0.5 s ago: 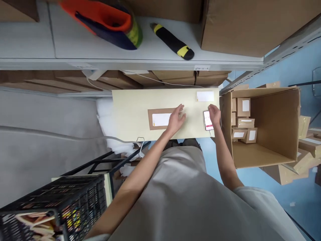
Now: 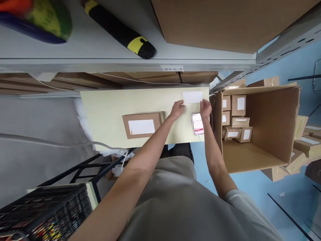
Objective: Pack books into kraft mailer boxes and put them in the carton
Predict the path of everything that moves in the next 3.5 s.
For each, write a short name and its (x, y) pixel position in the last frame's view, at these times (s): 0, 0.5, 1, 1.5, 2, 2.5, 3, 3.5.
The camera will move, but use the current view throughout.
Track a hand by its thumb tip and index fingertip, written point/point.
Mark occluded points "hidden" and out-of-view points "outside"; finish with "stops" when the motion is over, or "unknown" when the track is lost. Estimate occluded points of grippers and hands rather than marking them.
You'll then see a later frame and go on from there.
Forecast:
white adhesive label: (193, 97) (193, 97) (198, 97) (211, 96) (212, 96) (213, 97) (212, 98) (224, 100)
left hand: (183, 106)/(184, 101) (184, 103)/(184, 102) (192, 101)/(194, 100) (197, 108)/(201, 96) (197, 108)/(201, 96) (200, 111)/(202, 96) (198, 110)/(202, 96) (202, 110)/(202, 97)
right hand: (201, 101)/(201, 100) (202, 100)/(201, 101) (197, 95)/(199, 93) (217, 92)/(214, 97) (218, 92)/(216, 99) (219, 93)/(216, 99) (220, 94)/(217, 101) (230, 101)/(222, 102)

